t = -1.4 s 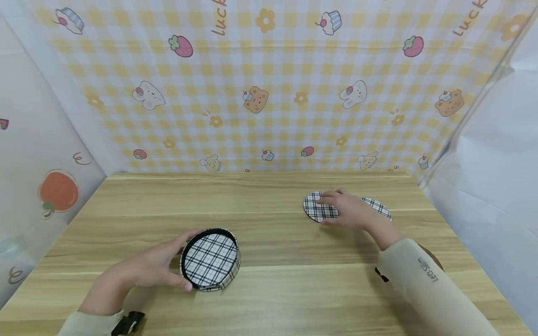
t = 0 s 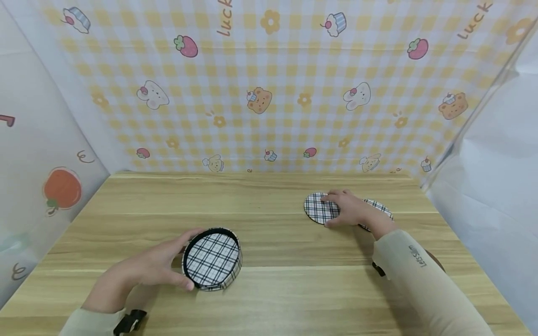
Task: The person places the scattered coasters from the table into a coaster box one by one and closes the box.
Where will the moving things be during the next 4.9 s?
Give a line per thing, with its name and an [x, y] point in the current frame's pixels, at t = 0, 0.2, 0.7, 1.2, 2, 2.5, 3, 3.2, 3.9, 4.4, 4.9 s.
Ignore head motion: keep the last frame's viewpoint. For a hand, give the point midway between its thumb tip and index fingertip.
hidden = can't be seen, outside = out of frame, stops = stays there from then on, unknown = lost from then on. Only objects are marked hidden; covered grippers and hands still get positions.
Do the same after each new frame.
black-and-white plaid coaster: [323, 208] [324, 210] [323, 210] [321, 212] [310, 216] [298, 219] [284, 221] [276, 222] [248, 242] [215, 255] [204, 257]
right hand: [321, 212] [321, 212] [321, 213] [319, 216] [309, 220] [297, 222] [283, 225] [275, 227] [246, 248] [218, 260] [202, 262]

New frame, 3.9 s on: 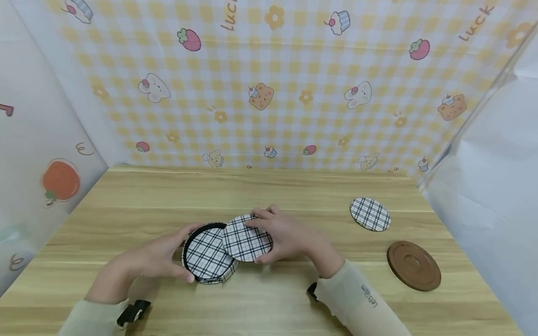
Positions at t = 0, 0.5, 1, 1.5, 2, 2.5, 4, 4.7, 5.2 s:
black-and-white plaid coaster: [248, 237] [215, 249] [203, 251] [206, 250] [207, 251] stops
right hand: [246, 243] [217, 254] [202, 256] [203, 256] [205, 255] [216, 252] [335, 219] [366, 212] [372, 212]

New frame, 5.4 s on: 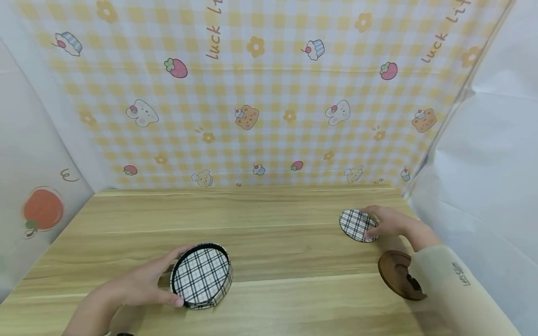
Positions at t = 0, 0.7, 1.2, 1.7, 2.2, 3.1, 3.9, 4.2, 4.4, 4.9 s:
black-and-white plaid coaster: [360, 225] [357, 226] [356, 226] [350, 225] [341, 224] [318, 223] [290, 228] [279, 231] [273, 233] [255, 238]
right hand: [360, 224] [354, 229] [352, 229] [346, 228] [338, 227] [315, 226] [287, 232] [275, 235] [268, 237] [250, 243]

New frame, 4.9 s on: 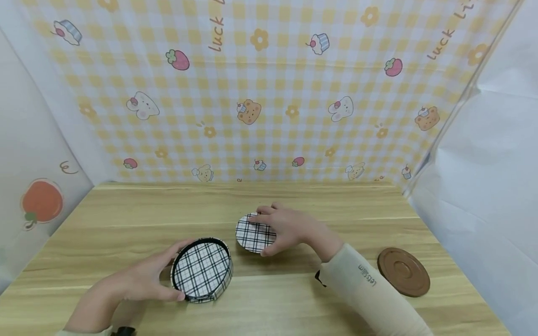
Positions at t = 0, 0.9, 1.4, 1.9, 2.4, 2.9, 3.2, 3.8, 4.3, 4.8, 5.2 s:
black-and-white plaid coaster: [256, 233] [218, 253] [203, 265] stops
right hand: [251, 238] [213, 261] [198, 273] [193, 279] [192, 278] [196, 274] [201, 272] [243, 260] [288, 251] [329, 247] [356, 247]

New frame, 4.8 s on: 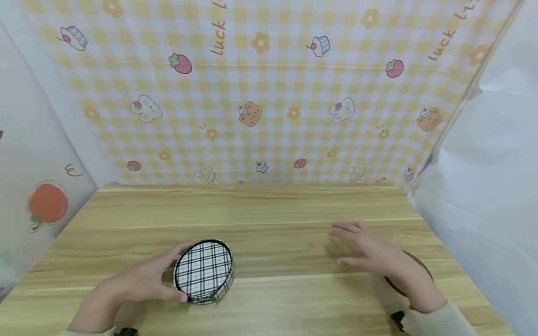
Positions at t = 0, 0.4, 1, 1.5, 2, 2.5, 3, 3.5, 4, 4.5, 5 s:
round brown wooden lid: [409, 274] [409, 274] [409, 274] [406, 273] [405, 273] [401, 272] [391, 264] [376, 255] [356, 248] [333, 244] [312, 242]
right hand: [331, 248] [359, 248] [387, 264] [397, 277] [398, 281] [396, 283] [389, 279] [373, 270] [354, 262] [332, 259] [310, 256]

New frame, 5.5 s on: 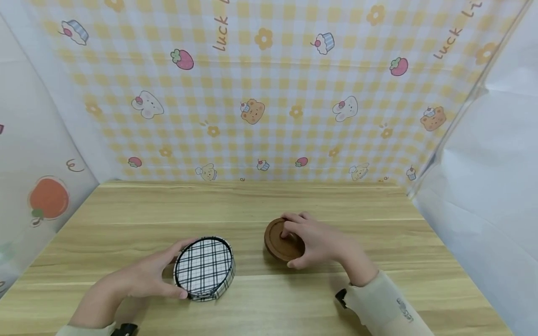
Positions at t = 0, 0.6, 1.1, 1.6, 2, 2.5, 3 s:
round brown wooden lid: [286, 240] [251, 240] [219, 250] [203, 263] [199, 266] stops
right hand: [284, 255] [249, 255] [219, 265] [203, 280] [200, 282] stops

